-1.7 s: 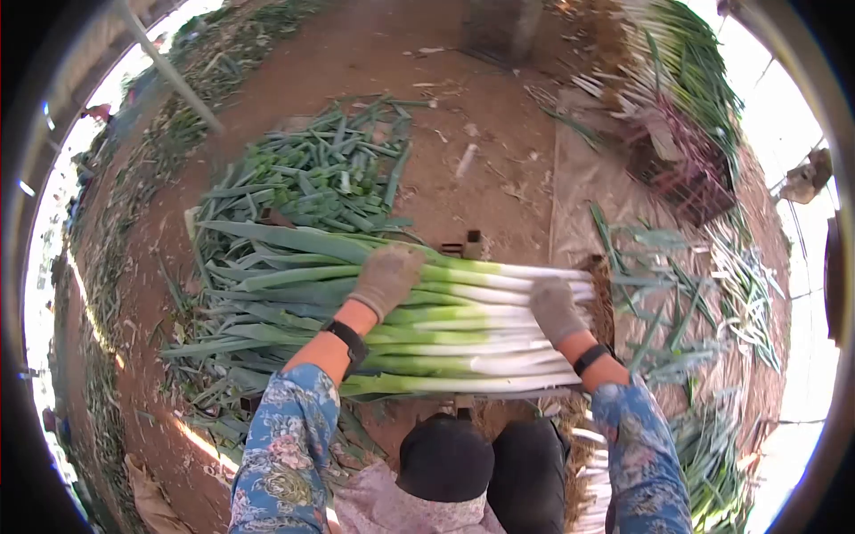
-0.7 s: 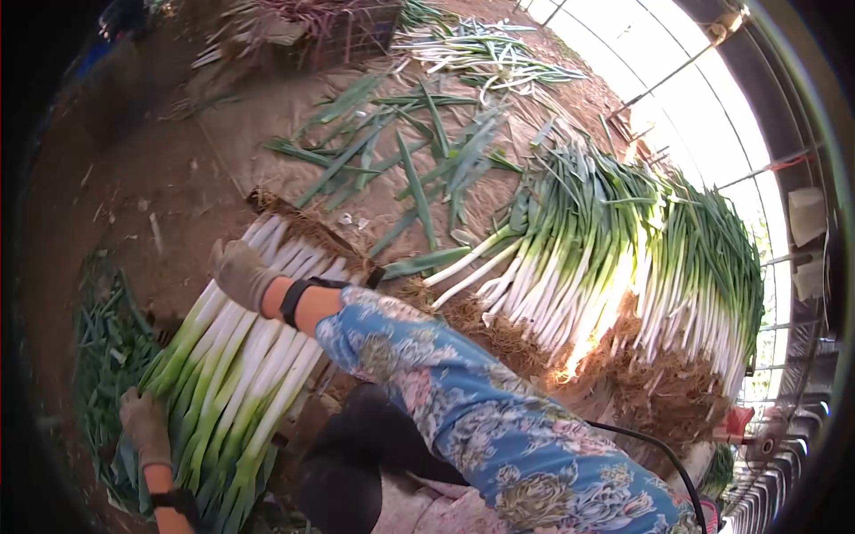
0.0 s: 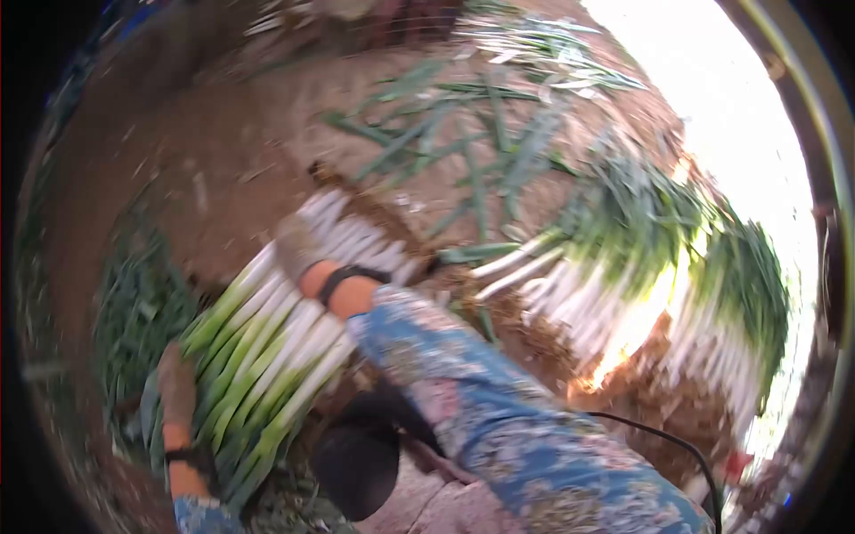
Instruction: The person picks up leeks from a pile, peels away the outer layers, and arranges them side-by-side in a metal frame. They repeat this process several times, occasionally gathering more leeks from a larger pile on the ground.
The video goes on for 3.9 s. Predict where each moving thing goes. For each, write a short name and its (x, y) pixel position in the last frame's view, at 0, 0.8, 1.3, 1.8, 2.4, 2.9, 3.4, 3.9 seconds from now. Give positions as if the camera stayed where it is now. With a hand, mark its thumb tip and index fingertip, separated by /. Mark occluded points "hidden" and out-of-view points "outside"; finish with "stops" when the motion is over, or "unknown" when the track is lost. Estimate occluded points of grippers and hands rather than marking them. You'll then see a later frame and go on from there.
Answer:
pair of leeks with roots: (537, 251) (537, 251) (541, 253) (576, 233) (610, 217) (684, 178) (683, 168) hidden
left hand: (187, 363)/(177, 346) (197, 367)/(187, 332) (192, 371)/(183, 333) (191, 366)/(180, 332) (219, 430)/(191, 392) (669, 377)/(722, 318) unknown
right hand: (279, 252)/(278, 239) (500, 277)/(497, 268) (492, 272)/(490, 264) (565, 270)/(567, 256) (708, 251)/(723, 224) unknown

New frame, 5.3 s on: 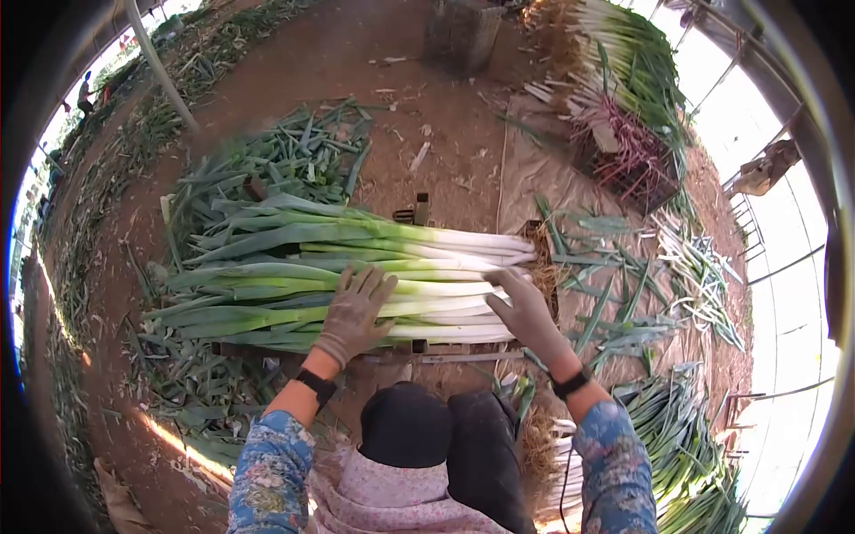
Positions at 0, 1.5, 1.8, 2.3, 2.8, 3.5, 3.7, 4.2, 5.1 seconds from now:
pair of leeks with roots: (374, 283) (416, 238) (409, 233) (391, 233) (425, 243) (390, 231) (389, 230) (402, 226) (409, 234)
left hand: (385, 319)/(393, 279) (345, 246)/(345, 226) (354, 238)/(352, 221) (329, 225)/(333, 206) (369, 254)/(373, 234) (366, 272)/(376, 243) (369, 273)/(376, 243) (365, 234)/(374, 206) (370, 240)/(367, 224)
right hand: (487, 297)/(489, 279) (462, 257)/(466, 245) (471, 248)/(475, 239) (464, 254)/(470, 244) (463, 260)/(469, 249) (451, 241)/(456, 229) (448, 241)/(455, 229) (447, 237)/(457, 229) (458, 244)/(469, 240)

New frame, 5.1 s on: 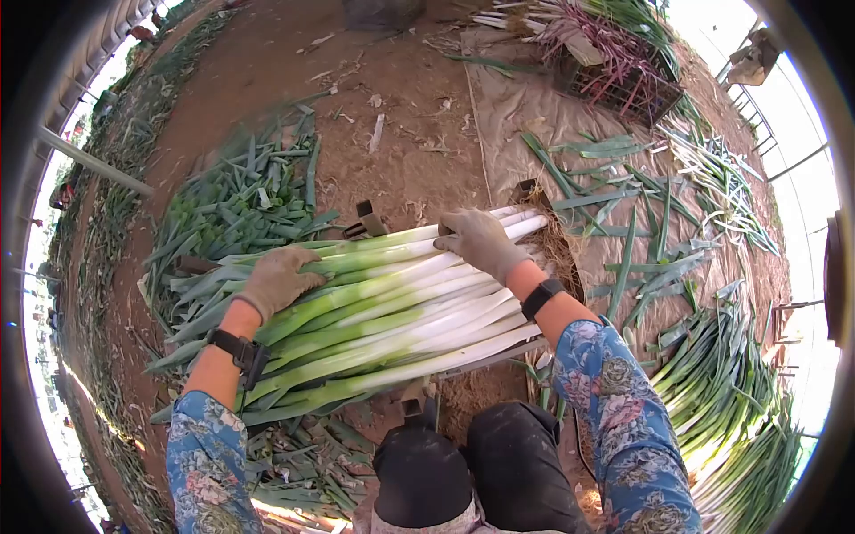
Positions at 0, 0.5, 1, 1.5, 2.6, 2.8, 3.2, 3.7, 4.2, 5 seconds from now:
pair of leeks with roots: (367, 256) (369, 260) (366, 264) (354, 276) (360, 257) (364, 254) (361, 251) (374, 251) (372, 252) (360, 241)
left hand: (322, 283)/(314, 260) (321, 285)/(314, 263) (329, 281)/(329, 263) (300, 319)/(306, 284) (328, 271)/(329, 249) (343, 278)/(333, 251) (348, 280)/(330, 256) (340, 253)/(332, 243) (334, 266)/(330, 238) (283, 285)/(280, 253)
right hand: (433, 248)/(447, 235) (438, 282)/(433, 244) (422, 285)/(429, 265) (415, 270)/(422, 248) (429, 254)/(436, 226) (428, 257)/(437, 224) (461, 247)/(461, 211) (476, 224)/(488, 220) (451, 249)/(457, 214) (438, 255)/(449, 237)

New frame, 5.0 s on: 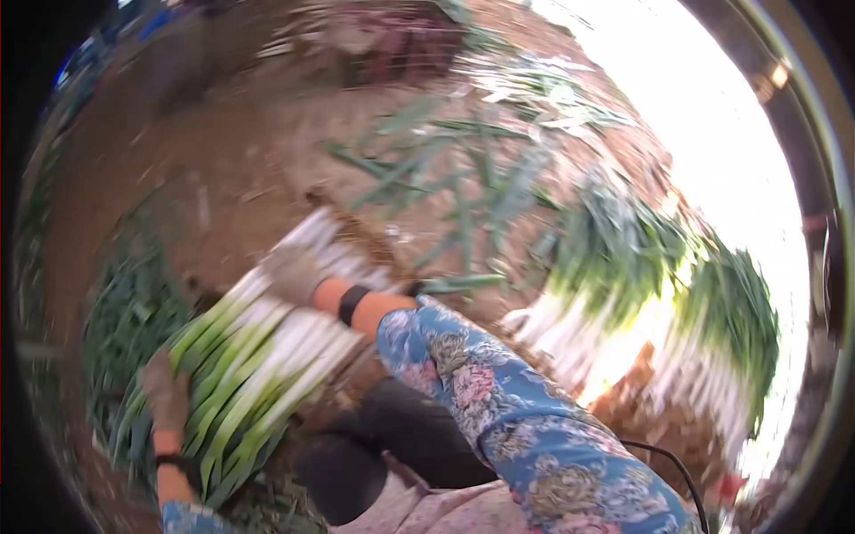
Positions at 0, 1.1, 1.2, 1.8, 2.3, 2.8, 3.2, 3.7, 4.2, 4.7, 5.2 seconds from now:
pair of leeks with roots: (227, 310) (210, 304) stops
thick straight leek: (568, 287) (556, 275) (558, 274) (601, 268) (626, 306) (681, 365) (604, 524) (220, 476) (238, 423) (280, 395) (289, 391)
slender curved leek: hidden hidden hidden (527, 265) (519, 293) (510, 293) stops
left hand: (177, 376)/(161, 351) (268, 462)/(240, 433) (273, 461)/(243, 431) (301, 458)/(268, 418) (575, 457)/(577, 426) (617, 338)/(617, 353) (485, 522)/(510, 379) unknown
right hand: (267, 290)/(271, 270) (515, 325)/(530, 329) (516, 324)/(526, 329) (545, 296)/(538, 300) (573, 333)/(560, 335) (604, 468)/(591, 467) (587, 484)/(571, 468) (338, 396)/(325, 364) (348, 343)/(339, 323) (355, 344)/(343, 329) (358, 352)/(346, 331)

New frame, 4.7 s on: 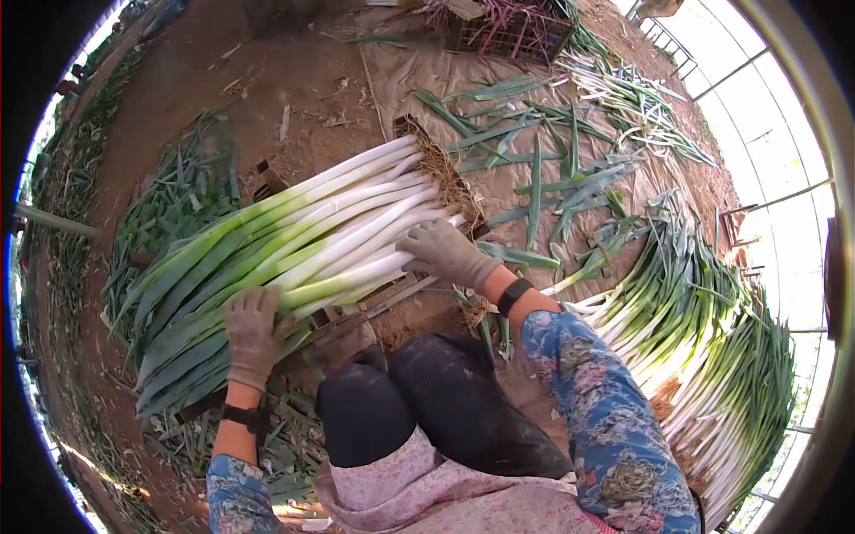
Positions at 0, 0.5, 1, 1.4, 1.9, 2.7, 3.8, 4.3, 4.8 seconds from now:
slender curved leek: (574, 278) (574, 278) (574, 278) (574, 278) (563, 284) (576, 252) (306, 269) (303, 283) (302, 295)
left hand: (285, 321)/(275, 285) (304, 313)/(298, 286) (308, 306)/(294, 285) (304, 311)/(298, 289) (308, 314)/(296, 289) (316, 317)/(301, 292) (306, 315)/(298, 292) (262, 301)/(256, 279) (275, 312)/(271, 301)
right hand: (406, 268)/(399, 248) (406, 276)/(402, 251) (383, 278)/(390, 256) (395, 276)/(403, 257) (528, 296)/(528, 300) (568, 264)/(557, 260) (369, 244)/(348, 236) (391, 253)/(374, 243) (390, 254)/(387, 234)

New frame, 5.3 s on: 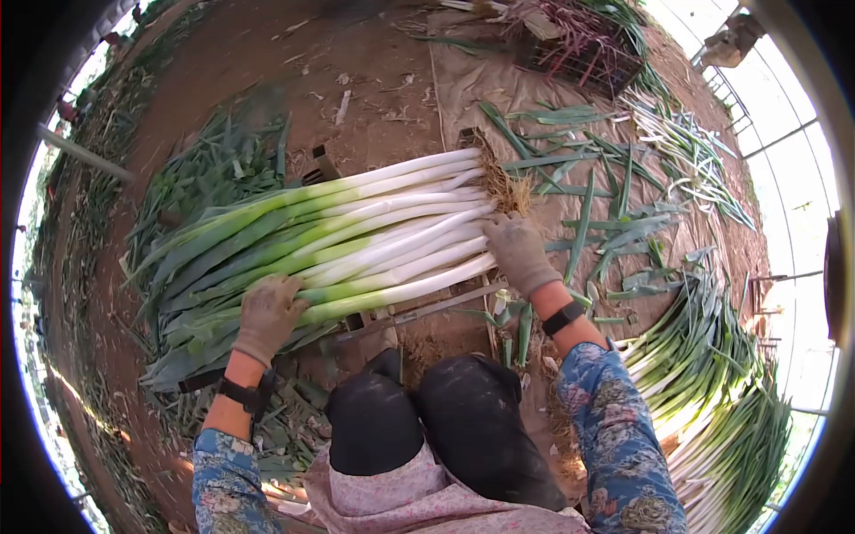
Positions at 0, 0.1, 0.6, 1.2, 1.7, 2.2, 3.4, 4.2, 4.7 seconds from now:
left hand: (304, 305)/(297, 286) (308, 313)/(300, 289) (306, 326)/(295, 295) (277, 326)/(267, 301) (237, 326)/(217, 294) (240, 309)/(234, 312) (164, 320)/(161, 309) (229, 290)/(232, 293) (198, 327)/(193, 325)
right hand: (491, 244)/(490, 234) (496, 241)/(491, 229) (499, 217)/(505, 215) (435, 259)/(432, 220) stops

